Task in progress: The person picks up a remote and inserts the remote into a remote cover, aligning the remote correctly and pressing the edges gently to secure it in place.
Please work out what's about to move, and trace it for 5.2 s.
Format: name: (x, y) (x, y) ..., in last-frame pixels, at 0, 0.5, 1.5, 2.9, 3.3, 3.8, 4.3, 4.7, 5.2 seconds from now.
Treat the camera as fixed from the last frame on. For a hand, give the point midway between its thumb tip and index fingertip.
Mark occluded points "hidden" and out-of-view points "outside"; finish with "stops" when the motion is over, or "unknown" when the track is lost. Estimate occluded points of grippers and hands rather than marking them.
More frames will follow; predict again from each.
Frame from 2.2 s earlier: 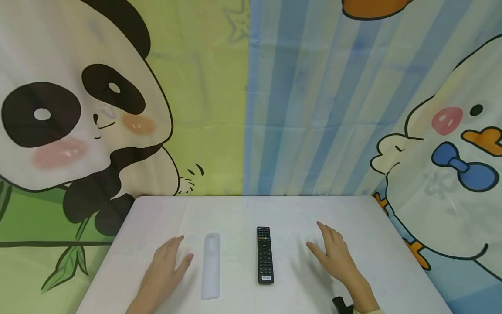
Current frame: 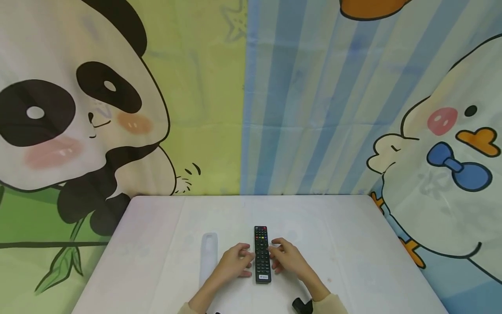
black remote control: (262, 254) (263, 255) (254, 261) (250, 253) (253, 247) (254, 241) (250, 246) stops
left hand: (251, 252) (256, 257) (247, 264) (243, 257) (239, 255) (243, 251) stops
right hand: (268, 246) (264, 252) (257, 259) (250, 252) (255, 248) (255, 244) (254, 246) (252, 248) (257, 243)

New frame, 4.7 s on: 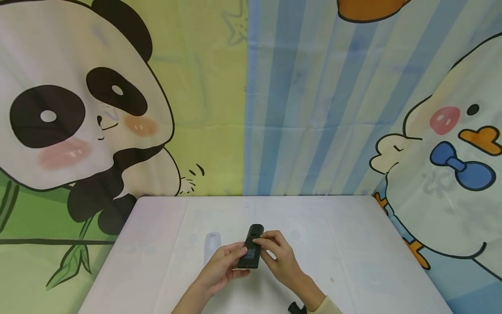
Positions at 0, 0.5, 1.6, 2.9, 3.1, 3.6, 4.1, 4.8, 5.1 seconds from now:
black remote control: (252, 247) (254, 247) (255, 249) (226, 220) (222, 217) (219, 217) (218, 219) (215, 224) (214, 225)
translucent silicone remote cover: (211, 249) (211, 249) (211, 249) (211, 249) (211, 249) (211, 249) (211, 249) (191, 267) (190, 270)
left hand: (247, 248) (247, 250) (249, 252) (198, 252) (199, 252) (201, 250) stops
right hand: (254, 246) (259, 241) (256, 240) (227, 212) (221, 210) (218, 209) (218, 213) (214, 217) (214, 217)

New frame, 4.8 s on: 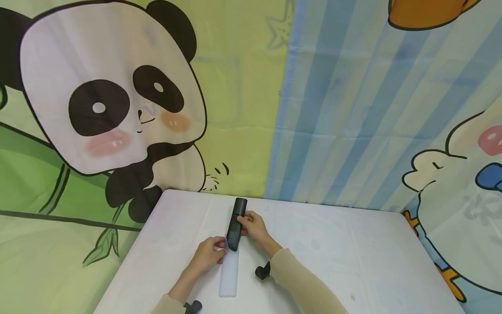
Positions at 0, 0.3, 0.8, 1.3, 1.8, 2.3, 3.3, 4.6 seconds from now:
black remote control: (236, 224) (236, 225) (243, 224) (260, 223) (277, 232) (281, 235) (261, 221) (271, 219)
translucent silicone remote cover: (230, 266) (229, 268) (230, 271) (246, 272) (268, 283) (272, 284) (271, 266) (273, 275)
left hand: (223, 247) (222, 245) (229, 243) (246, 245) (270, 255) (275, 258) (266, 244) (267, 245)
right hand: (236, 217) (236, 217) (244, 216) (261, 214) (277, 222) (282, 225) (275, 253) (278, 254)

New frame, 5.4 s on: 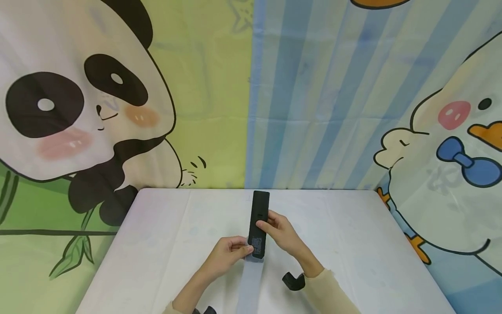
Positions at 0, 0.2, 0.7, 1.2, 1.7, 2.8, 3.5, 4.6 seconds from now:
black remote control: (259, 225) (257, 229) (255, 226) (245, 218) (250, 218) (253, 228) (258, 225) (252, 221)
translucent silicone remote cover: (251, 279) (251, 281) (246, 277) (244, 270) (251, 271) (247, 276) (252, 271) (250, 264)
left hand: (251, 248) (251, 248) (250, 242) (243, 238) (249, 240) (251, 243) (253, 244) (251, 237)
right hand: (254, 221) (252, 224) (254, 224) (256, 248) (259, 238) (257, 229) (261, 223) (261, 232)

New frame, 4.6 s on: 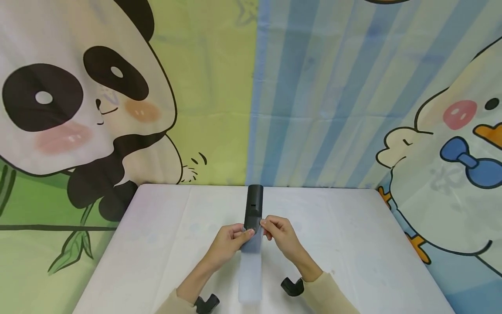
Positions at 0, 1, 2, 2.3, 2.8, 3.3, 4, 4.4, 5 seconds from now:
black remote control: (253, 219) (253, 224) (255, 227) (255, 229) (254, 227) (253, 226) (252, 224) (250, 226) (260, 234)
right hand: (262, 230) (255, 221) (258, 219) (258, 217) (252, 214) (259, 217) (260, 229) (259, 231) (261, 212)

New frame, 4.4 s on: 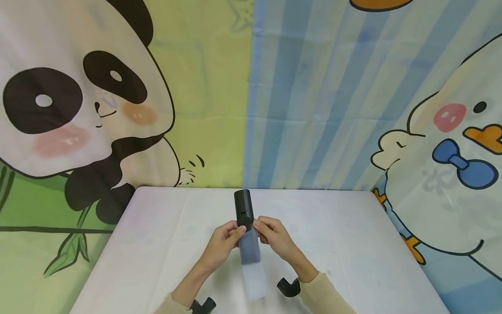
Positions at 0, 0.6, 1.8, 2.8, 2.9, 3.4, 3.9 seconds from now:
black remote control: (247, 227) (257, 235) (259, 239) (247, 230) (248, 228) (246, 226) (255, 231)
translucent silicone remote cover: (251, 263) (254, 268) (261, 269) (246, 261) (248, 259) (252, 255) (253, 257)
left hand: (243, 232) (252, 238) (245, 240) (245, 225) (245, 223) (243, 225) (247, 234)
right hand: (256, 232) (258, 213) (254, 217) (255, 229) (256, 223) (254, 223) (254, 209)

